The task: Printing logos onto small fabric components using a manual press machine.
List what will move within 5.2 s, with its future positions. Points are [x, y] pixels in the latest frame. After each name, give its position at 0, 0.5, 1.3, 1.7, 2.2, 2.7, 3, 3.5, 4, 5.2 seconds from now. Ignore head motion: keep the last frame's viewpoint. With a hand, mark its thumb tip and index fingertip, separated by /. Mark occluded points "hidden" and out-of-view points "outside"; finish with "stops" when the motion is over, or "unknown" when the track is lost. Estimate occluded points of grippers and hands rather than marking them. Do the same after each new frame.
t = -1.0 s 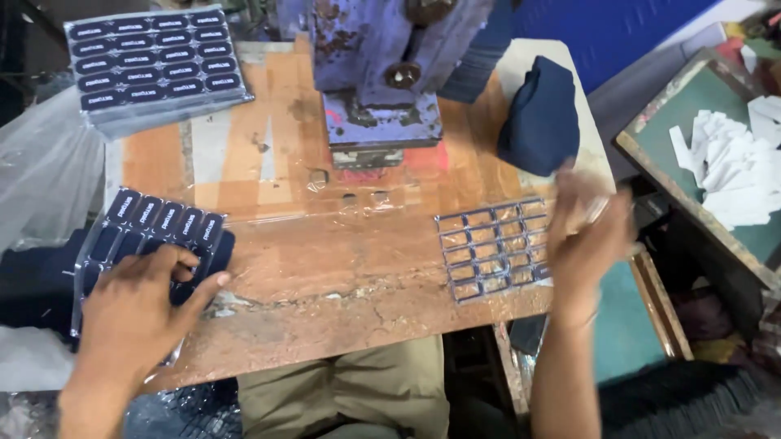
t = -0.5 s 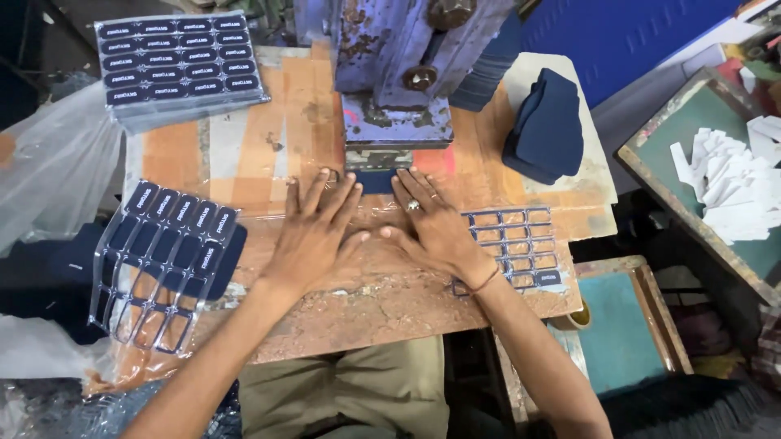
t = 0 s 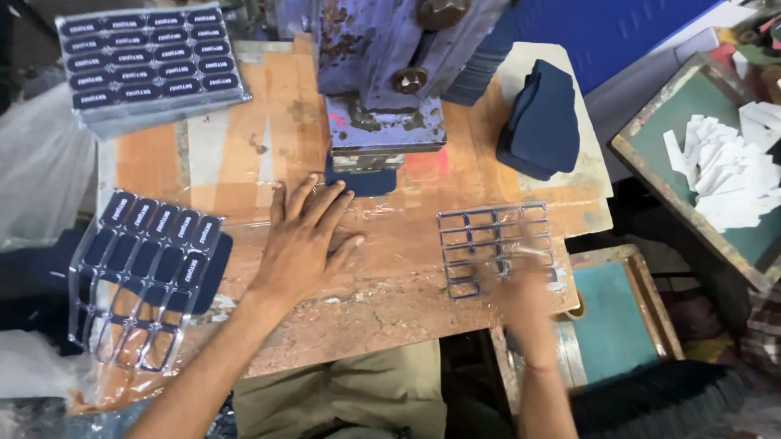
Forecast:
nearly empty clear logo transfer sheet: [494, 250] [394, 294] [291, 169] [290, 165] [287, 159] [286, 159] [285, 159] [285, 159] [285, 159] [288, 148]
partly used clear logo transfer sheet: [144, 276] [144, 276] [144, 276] [144, 276] [144, 276] [144, 276] [144, 276] [199, 304] [293, 292] [483, 229]
small bunch of navy fabric pieces: [183, 271] [183, 271] [183, 271] [183, 271] [183, 271] [183, 271] [183, 271] [212, 313] [341, 262] hidden
left hand: [361, 240]/[345, 193] [359, 245]/[350, 198] [368, 249]/[346, 188] [367, 239]/[343, 185] [367, 241]/[339, 183] [363, 238]/[338, 181] [355, 242]/[336, 190] [211, 295]/[175, 265] [336, 223]/[330, 251] [310, 202]/[327, 173]
right hand: [476, 267]/[494, 231] [418, 286]/[412, 260] [378, 178]/[390, 184] [394, 203]/[403, 183] [378, 222]/[385, 184] [378, 222]/[385, 182] [387, 229]/[390, 191] [406, 311]/[412, 256] [384, 317]/[384, 303] [528, 250]/[533, 237]

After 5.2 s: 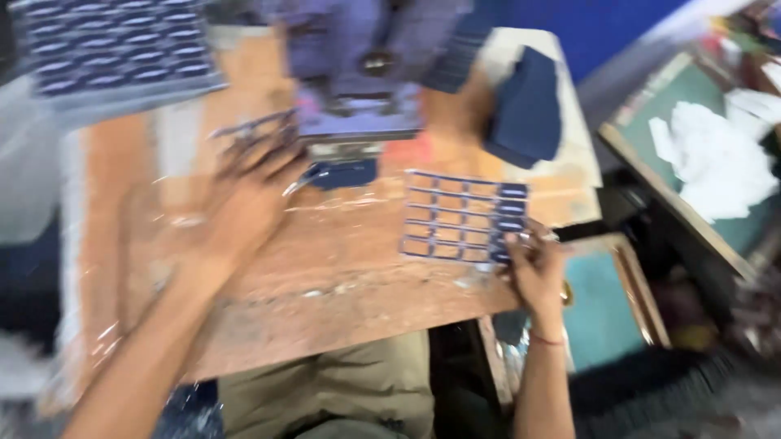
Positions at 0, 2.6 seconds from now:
nearly empty clear logo transfer sheet: [260, 140] [118, 279]
right hand: [510, 239]/[516, 226] [385, 267]/[383, 260]

